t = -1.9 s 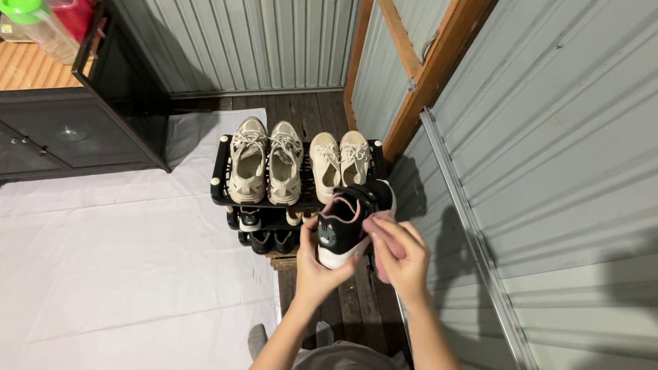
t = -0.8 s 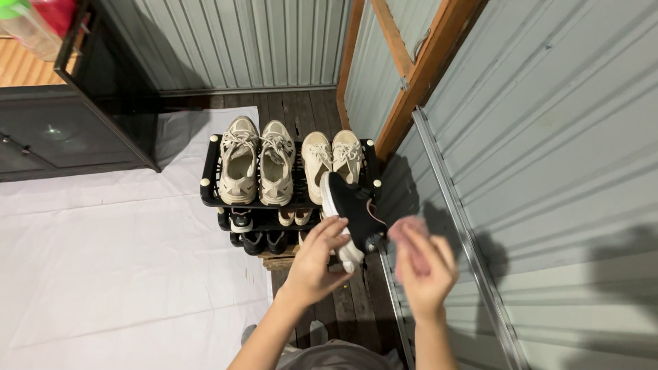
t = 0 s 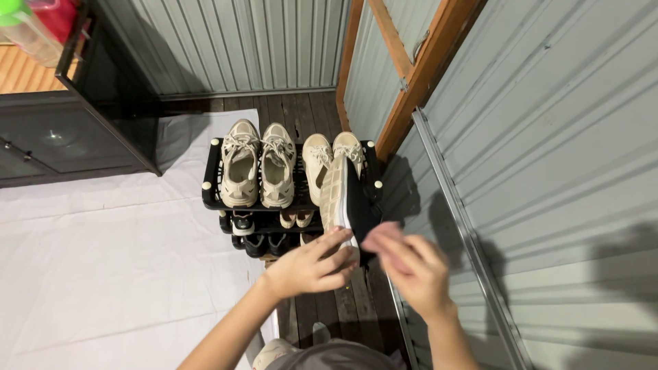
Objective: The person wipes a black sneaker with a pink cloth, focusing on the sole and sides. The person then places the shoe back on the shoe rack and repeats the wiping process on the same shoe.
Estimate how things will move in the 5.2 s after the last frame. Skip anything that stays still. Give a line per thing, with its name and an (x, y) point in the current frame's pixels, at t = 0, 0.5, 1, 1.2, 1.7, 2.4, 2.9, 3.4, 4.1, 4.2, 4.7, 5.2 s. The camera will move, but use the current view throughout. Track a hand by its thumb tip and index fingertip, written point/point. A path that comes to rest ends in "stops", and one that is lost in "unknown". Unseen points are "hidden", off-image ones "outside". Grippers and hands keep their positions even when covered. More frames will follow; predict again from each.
black sneaker with white sole and pink lining: (347, 206) (357, 204) (361, 201) (363, 201) (360, 197) (346, 203) (336, 216) (335, 230) (304, 202) (302, 190) (315, 194) (313, 213)
pink cloth: (389, 245) (400, 207) (406, 217) (412, 207) (412, 211) (371, 209) (372, 214) (408, 234) (357, 240) (348, 244) (323, 235) (361, 214)
left hand: (350, 263)/(349, 266) (358, 262)/(351, 267) (362, 257)/(352, 262) (362, 254)/(353, 261) (362, 253)/(353, 259) (332, 251)/(326, 255) (317, 253)/(310, 258) (310, 283)/(297, 244) (286, 241)/(256, 212) (277, 222)/(248, 208) (296, 230)/(296, 219) (303, 252)/(291, 205)
right hand: (383, 252)/(381, 238) (394, 213)/(395, 202) (402, 222)/(400, 206) (407, 209)/(410, 193) (403, 208)/(403, 193) (368, 222)/(360, 206) (367, 216)/(369, 207) (410, 219)/(416, 209) (352, 229)/(355, 210) (342, 239)/(342, 222) (310, 238)/(316, 217) (351, 208)/(355, 195)

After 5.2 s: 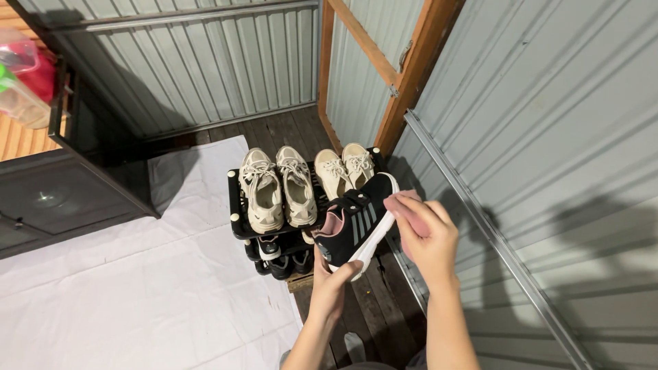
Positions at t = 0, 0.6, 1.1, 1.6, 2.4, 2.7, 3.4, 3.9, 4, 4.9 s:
black sneaker with white sole and pink lining: (358, 224) (368, 238) (368, 233) (362, 225) (367, 212) (385, 214) (393, 217) (373, 212) (370, 215) (371, 228)
pink cloth: (409, 215) (426, 226) (421, 236) (423, 231) (414, 265) (442, 270) (475, 249) (453, 239) (452, 240) (441, 245)
left hand: (359, 262)/(333, 220) (363, 288)/(343, 233) (360, 284)/(345, 230) (351, 277)/(338, 222) (361, 245)/(354, 241) (391, 248)/(385, 233) (415, 238)/(393, 231) (395, 225)/(375, 229) (383, 225)/(371, 224) (359, 222)/(372, 232)
right hand: (397, 211)/(400, 199) (415, 218)/(421, 205) (410, 234)/(408, 216) (418, 229)/(415, 213) (407, 270)/(401, 253) (434, 273)/(430, 256) (468, 251)/(466, 235) (445, 239)/(449, 228) (442, 240)/(445, 230) (433, 250)/(440, 238)

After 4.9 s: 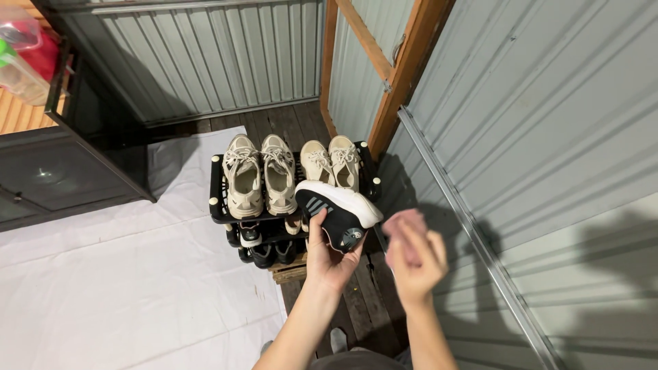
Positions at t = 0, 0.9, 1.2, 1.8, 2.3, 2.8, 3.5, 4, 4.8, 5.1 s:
black sneaker with white sole and pink lining: (337, 212) (331, 204) (337, 190) (364, 208) (355, 209) (342, 210) (357, 208) (369, 207) (375, 207) (380, 209)
pink cloth: (404, 232) (391, 223) (382, 227) (432, 209) (390, 227) (405, 207) (426, 201) (411, 217) (436, 208) (448, 202)
left hand: (324, 205)/(339, 216) (333, 205)/(343, 211) (356, 219)/(331, 208) (354, 243)/(338, 198) (350, 246)/(349, 214) (353, 233)/(361, 234) (363, 234)/(371, 237) (374, 240)/(378, 238) (383, 235)/(384, 235) (386, 237)/(389, 238)
right hand: (396, 237)/(403, 226) (380, 226)/(383, 214) (378, 235)/(376, 225) (428, 210)/(439, 197) (382, 237)/(390, 223) (395, 210)/(398, 198) (426, 208)/(413, 202) (403, 226)/(398, 221) (435, 215)/(422, 208) (445, 207)/(434, 202)

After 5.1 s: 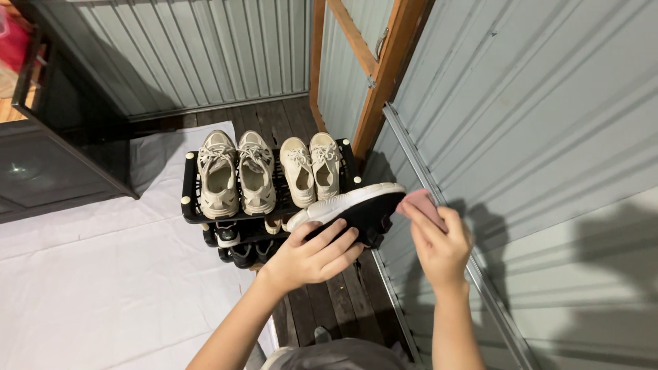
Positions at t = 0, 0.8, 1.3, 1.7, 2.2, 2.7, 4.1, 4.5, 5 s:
black sneaker with white sole and pink lining: (349, 216) (372, 210) (374, 225) (356, 230) (317, 206) (312, 206) (277, 211) (258, 212) (255, 215)
pink cloth: (422, 209) (412, 228) (422, 208) (402, 211) (360, 235) (372, 223) (322, 239) (340, 250) (326, 249)
left hand: (353, 246)/(357, 246) (382, 244)/(389, 236) (360, 261)/(320, 208) (340, 243)/(347, 240) (336, 224)/(311, 214) (338, 221)/(299, 209) (275, 222)/(290, 210) (260, 222)/(258, 247) (256, 227)/(255, 230)
right hand: (419, 214)/(407, 208) (376, 235)/(424, 201) (410, 220)/(421, 200) (383, 222)/(400, 195) (357, 245)/(355, 233) (371, 231)/(363, 226) (320, 250)/(305, 242) (341, 251)/(331, 241) (326, 249)/(315, 237)

